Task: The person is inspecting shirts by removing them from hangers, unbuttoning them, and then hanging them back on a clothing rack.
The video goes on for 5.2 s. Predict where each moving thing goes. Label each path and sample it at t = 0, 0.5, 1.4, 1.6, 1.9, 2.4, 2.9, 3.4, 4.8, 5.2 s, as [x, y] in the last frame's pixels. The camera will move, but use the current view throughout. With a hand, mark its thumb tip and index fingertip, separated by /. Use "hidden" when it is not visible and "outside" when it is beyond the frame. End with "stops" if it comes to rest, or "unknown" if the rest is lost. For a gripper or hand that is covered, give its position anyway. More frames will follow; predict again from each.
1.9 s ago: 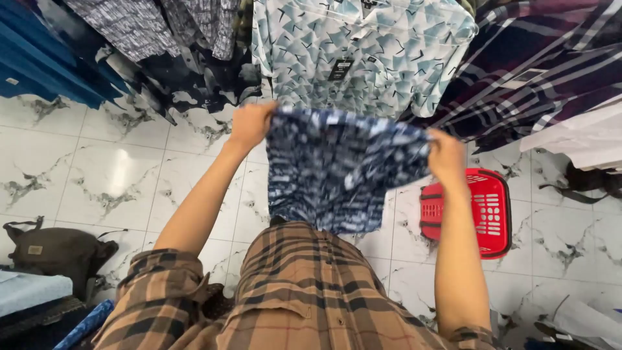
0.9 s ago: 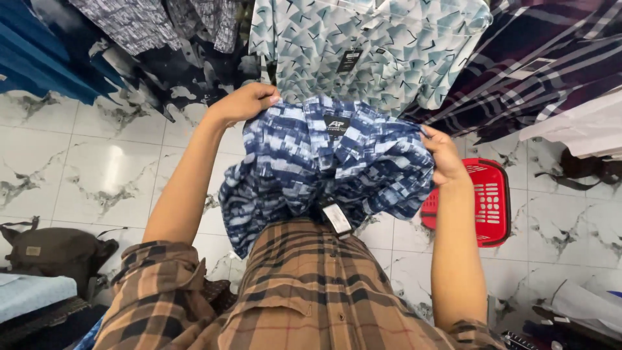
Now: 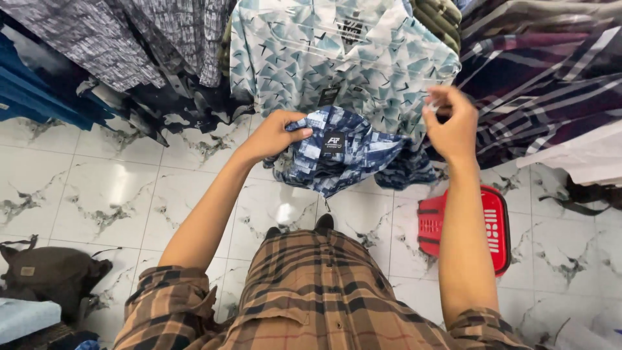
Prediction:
blue and white block-patterned shirt: [340, 156] [314, 140] [273, 128] [278, 128] [276, 129] [275, 124] [285, 134] [280, 137] [288, 131] [320, 141]
clear plastic hanger: [350, 27] [389, 43] [390, 141] [379, 137] [358, 126] [363, 124] [358, 123] [349, 131] [328, 105] [337, 112]
left hand: [312, 132]/[319, 125] [298, 113]/[304, 114] [279, 100]/[288, 84] [289, 102]/[295, 85] [297, 97]/[297, 87] [307, 109]/[313, 91] [343, 97]/[336, 91] [320, 118]/[320, 103] [258, 87]/[243, 88] [261, 109]/[284, 93]
right hand: [424, 109]/[427, 91] [423, 50]/[433, 43] [445, 161]/[449, 165] [431, 152]/[437, 156] [403, 142]/[413, 149] [406, 141]/[415, 148] [386, 135]/[393, 143] [378, 141]/[386, 148] [404, 130]/[404, 121] [435, 123]/[439, 117]

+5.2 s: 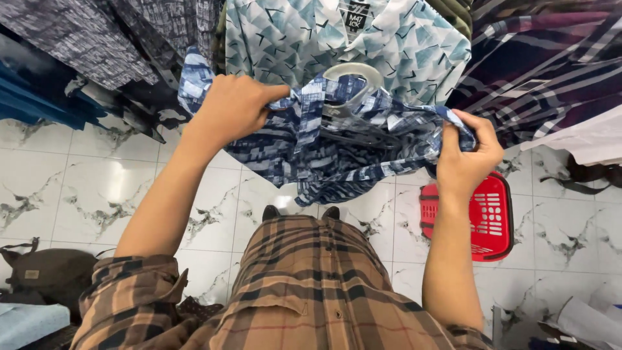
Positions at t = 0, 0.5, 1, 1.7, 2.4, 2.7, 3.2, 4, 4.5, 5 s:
blue and white block-patterned shirt: [326, 141] [324, 139] [346, 82] [344, 80] [341, 82] [344, 79] [342, 75] [347, 72] [347, 81] [348, 92]
clear plastic hanger: [342, 109] [362, 107] [378, 0] [356, 13] [353, 54] stops
left hand: [262, 109]/[285, 90] [288, 103]/[308, 84] [323, 7]/[306, 10] [252, 48]/[242, 25] [185, 66]/[166, 60] [134, 67]/[131, 74] [307, 104]/[312, 100] [331, 91]/[330, 91] [325, 116]/[324, 116] [327, 133]/[325, 130]
right hand: [447, 119]/[452, 113] [408, 130]/[414, 116] [442, 21]/[444, 17] [440, 75]/[465, 62] [503, 107]/[512, 109] [543, 109]/[547, 104] [323, 130]/[327, 106] [343, 92]/[343, 99] [336, 120]/[336, 125] [340, 140]/[344, 140]

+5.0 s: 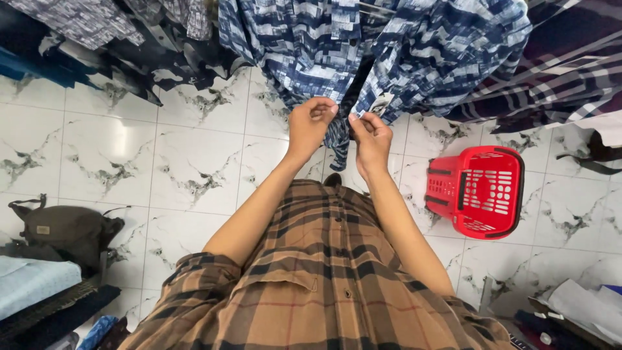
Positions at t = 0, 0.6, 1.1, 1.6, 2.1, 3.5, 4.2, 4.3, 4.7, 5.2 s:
blue and white block-patterned shirt: [364, 58] [362, 69] [365, 72] [368, 72] [366, 71] [366, 68] [363, 60] [364, 60] [367, 53] [367, 59]
left hand: [337, 108]/[335, 104] [346, 124]/[344, 116] [347, 124]/[348, 117] [347, 124]/[350, 119] [346, 123]/[348, 125] [347, 117]/[349, 117] [336, 130]/[331, 122] [336, 120]/[332, 113] [352, 87]/[348, 86] [348, 112]/[348, 112]
right hand: [351, 115]/[356, 115] [350, 130]/[353, 127] [355, 130]/[355, 126] [355, 128]/[354, 126] [356, 126]/[355, 128] [363, 123]/[358, 122] [355, 105]/[357, 106] [353, 104]/[355, 105] [352, 109]/[357, 108] [356, 116]/[360, 113]

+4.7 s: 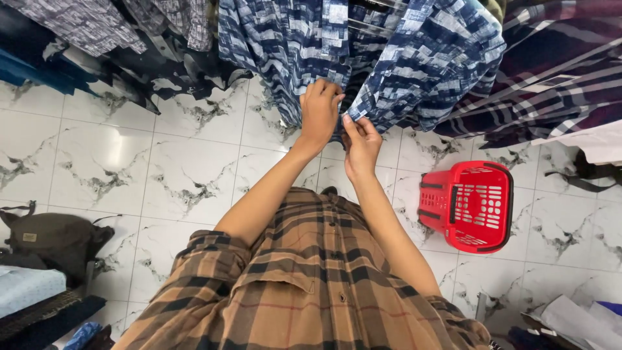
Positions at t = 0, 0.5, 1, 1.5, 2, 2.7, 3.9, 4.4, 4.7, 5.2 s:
left hand: [344, 95]/[340, 94] [340, 117]/[339, 117] [340, 119]/[339, 117] [351, 125]/[347, 117] [341, 114]/[342, 113] [338, 111]/[334, 109] [347, 84]/[344, 90] [346, 98]/[347, 95] [347, 97]/[348, 94] [352, 99]/[352, 97]
right hand: [344, 115]/[349, 115] [347, 122]/[351, 118] [342, 126]/[345, 124] [345, 127]/[350, 127] [351, 119]/[348, 120] [364, 113]/[377, 114] [352, 92]/[355, 92] [354, 101]/[353, 103] [357, 104]/[354, 106] [355, 103]/[358, 102]

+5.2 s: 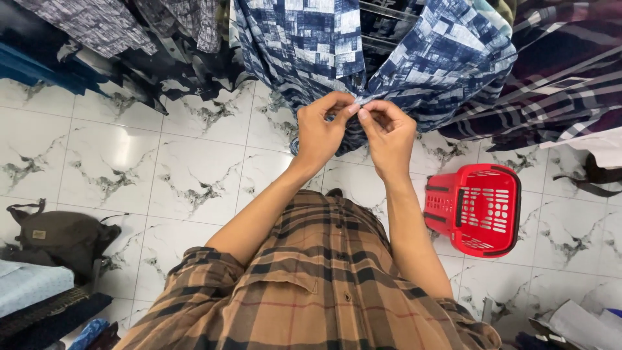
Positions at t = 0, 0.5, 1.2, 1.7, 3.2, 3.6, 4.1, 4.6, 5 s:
left hand: [356, 103]/[357, 101] [356, 92]/[355, 87] [360, 82]/[360, 76] [372, 50]/[370, 48] [369, 70]/[374, 71] [377, 63]/[376, 67] [367, 59]/[366, 68] [361, 60]/[352, 57] outside
right hand: [360, 107]/[363, 106] [371, 101]/[366, 100] [384, 67]/[385, 66] [382, 76]/[384, 71] [376, 80]/[383, 76] [373, 77]/[378, 74] [387, 68]/[380, 73] [399, 62]/[387, 59] [466, 28]/[485, 12]

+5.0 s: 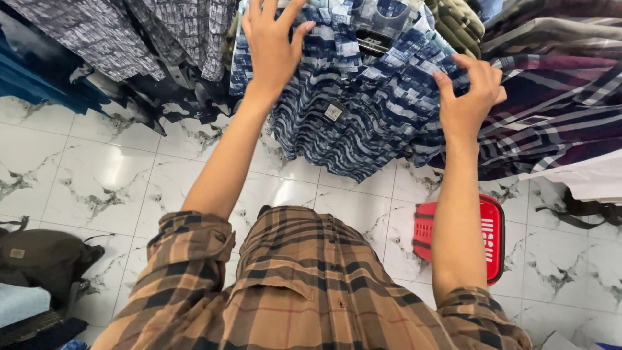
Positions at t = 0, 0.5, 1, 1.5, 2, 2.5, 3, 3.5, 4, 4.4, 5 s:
blue and white block-patterned shirt: [350, 92] [350, 95] [353, 97] [349, 101] [362, 111] [370, 134] [378, 178] [344, 192] [336, 205] [337, 201] [348, 141]
left hand: [312, 18]/[306, 5] [318, 15]/[309, 17] [239, 74]/[237, 74] [224, 105]/[234, 82] [300, 131]/[285, 108] [294, 148]/[276, 133] [310, 193]/[311, 186] [248, 207]/[245, 218] [237, 223]/[245, 227] [249, 206]/[248, 189] [246, 144]/[249, 141]
right hand: [437, 68]/[452, 57] [441, 56]/[454, 53] [450, 125]/[462, 127] [492, 143]/[491, 131] [390, 158]/[409, 161] [395, 213]/[385, 215] [408, 265]/[409, 248] [438, 231]/[435, 249] [415, 250]/[414, 263] [420, 219]/[416, 221] [425, 181]/[425, 181]

